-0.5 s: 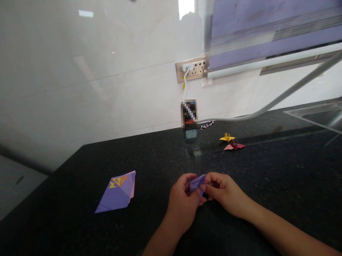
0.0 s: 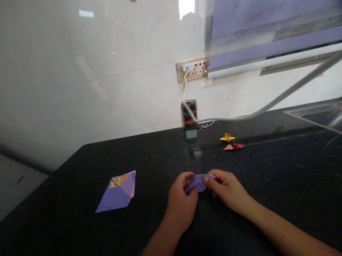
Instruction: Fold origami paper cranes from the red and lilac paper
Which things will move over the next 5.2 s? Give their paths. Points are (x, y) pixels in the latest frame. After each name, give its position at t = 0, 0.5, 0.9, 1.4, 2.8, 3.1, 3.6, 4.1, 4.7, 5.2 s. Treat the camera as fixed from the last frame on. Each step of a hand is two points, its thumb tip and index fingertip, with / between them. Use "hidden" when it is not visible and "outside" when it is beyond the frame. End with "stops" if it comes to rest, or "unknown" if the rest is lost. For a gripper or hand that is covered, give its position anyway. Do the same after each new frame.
partly folded lilac paper crane: (199, 183) (197, 186) (202, 194) (198, 193) (199, 190) (193, 183) (205, 197) (205, 198) (205, 201) (196, 189)
left hand: (197, 188)/(195, 176) (189, 177)/(192, 176) (197, 182)/(199, 180) (193, 180)/(195, 179) (194, 182)/(195, 180) (186, 176)/(186, 174) (199, 183)/(201, 184) (198, 182)/(200, 183) (200, 183)/(199, 188) (190, 176)/(191, 180)
right hand: (203, 179)/(206, 186) (203, 179)/(208, 194) (202, 182)/(202, 187) (203, 195)/(192, 184) (205, 187)/(207, 195) (206, 189)/(205, 193) (200, 183)/(197, 185) (200, 186)/(196, 185) (201, 187)/(199, 191) (198, 200)/(197, 191)

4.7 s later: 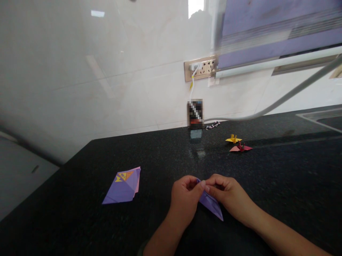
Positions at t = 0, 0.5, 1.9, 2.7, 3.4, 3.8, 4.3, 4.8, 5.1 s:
partly folded lilac paper crane: (209, 200) (200, 187) (209, 188) (206, 187) (207, 186) (208, 186) (208, 188) (209, 189) (209, 185)
left hand: (204, 182)/(204, 187) (195, 175)/(195, 179) (205, 186)/(208, 184) (202, 177)/(203, 186) (202, 179)/(203, 186) (205, 181)/(205, 186) (206, 184)/(205, 188) (207, 186)/(207, 187) (201, 186)/(208, 184)
right hand: (205, 186)/(203, 190) (202, 198)/(202, 190) (213, 185)/(208, 186) (210, 179)/(209, 181) (213, 174)/(211, 179) (215, 173)/(210, 175) (215, 172)/(210, 177) (208, 180)/(208, 182) (212, 184)/(209, 184)

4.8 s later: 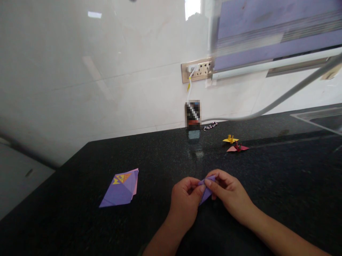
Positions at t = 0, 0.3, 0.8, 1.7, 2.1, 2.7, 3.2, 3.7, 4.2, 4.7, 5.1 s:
partly folded lilac paper crane: (206, 190) (206, 186) (206, 187) (206, 188) (204, 187) (204, 193) (203, 192) (203, 191) (207, 198) (209, 201) (211, 202)
left hand: (204, 186)/(205, 188) (199, 187)/(205, 184) (200, 190)/(205, 185) (202, 189)/(207, 187) (201, 181)/(201, 179) (202, 183)/(204, 186) (202, 183)/(203, 187) (202, 182)/(204, 185) (207, 187)/(205, 192) (210, 190)/(207, 195) (210, 193)/(209, 197)
right hand: (206, 181)/(205, 182) (209, 185)/(206, 184) (210, 187)/(204, 186) (211, 185)/(207, 183) (207, 181)/(205, 182) (204, 183)/(206, 191) (206, 183)/(205, 187) (207, 181)/(206, 185) (204, 189)/(206, 188) (204, 186)/(206, 188) (209, 175)/(211, 190)

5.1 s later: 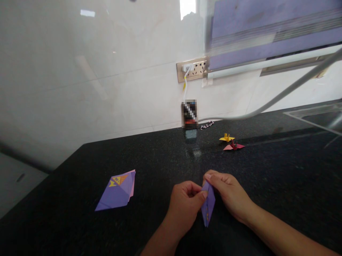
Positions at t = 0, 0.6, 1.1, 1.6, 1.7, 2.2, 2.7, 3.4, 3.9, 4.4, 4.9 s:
partly folded lilac paper crane: (208, 201) (204, 184) (202, 187) (205, 177) (205, 177) (197, 183) (198, 185) (208, 196) (207, 189) (206, 189) (199, 183)
left hand: (207, 192)/(206, 196) (203, 188)/(196, 174) (203, 186)/(206, 192) (200, 184)/(201, 196) (199, 184)/(201, 195) (193, 176)/(203, 188) (199, 179)/(208, 189) (212, 197)/(218, 212) (208, 199)/(211, 202) (207, 193)/(209, 202) (202, 184)/(204, 193)
right hand: (206, 174)/(207, 189) (208, 172)/(213, 182) (204, 178)/(206, 179) (207, 170)/(208, 177) (207, 171)/(209, 180) (204, 190)/(194, 186) (202, 181)/(201, 186) (203, 181)/(208, 190) (206, 175)/(207, 185) (205, 179)/(209, 187) (202, 181)/(206, 190)

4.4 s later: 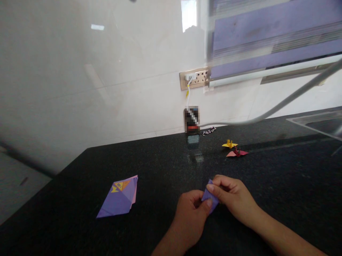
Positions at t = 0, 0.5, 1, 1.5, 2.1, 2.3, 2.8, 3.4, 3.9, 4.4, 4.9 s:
partly folded lilac paper crane: (210, 197) (203, 191) (202, 190) (201, 187) (200, 188) (202, 188) (202, 186) (201, 186) (202, 186) (205, 187) (202, 185)
left hand: (211, 201)/(213, 211) (206, 192)/(209, 202) (206, 193)/(208, 194) (206, 193)/(208, 189) (202, 189)/(207, 190) (201, 188)/(208, 190) (205, 191)/(208, 192) (203, 189)/(207, 188) (204, 188)/(208, 188) (202, 187)/(209, 191) (202, 188)/(207, 186)
right hand: (209, 187)/(213, 195) (206, 189)/(211, 198) (206, 186)/(210, 196) (207, 186)/(208, 193) (206, 187)/(205, 187) (204, 191)/(203, 187) (208, 185)/(205, 195) (211, 184)/(204, 183) (210, 185)/(204, 186) (211, 180)/(206, 185) (211, 185)/(203, 176)

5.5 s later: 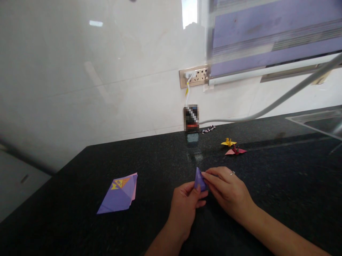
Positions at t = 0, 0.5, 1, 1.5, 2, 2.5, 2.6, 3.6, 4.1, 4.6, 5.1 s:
left hand: (200, 183)/(207, 182) (203, 185)/(208, 182) (206, 191)/(208, 184) (208, 190)/(210, 188) (199, 183)/(208, 189) (209, 193)/(212, 191) (206, 191)/(210, 192) (204, 186)/(207, 193) (204, 189)/(204, 186) (201, 186)/(200, 183) (202, 194)/(201, 184)
right hand: (210, 183)/(202, 175) (209, 182)/(207, 182) (212, 180)/(210, 183) (207, 186)/(204, 187) (208, 184)/(210, 184) (208, 182)/(204, 192) (208, 182)/(204, 194) (208, 190)/(198, 185) (209, 197)/(198, 193) (209, 202)/(201, 201) (208, 201)/(200, 199)

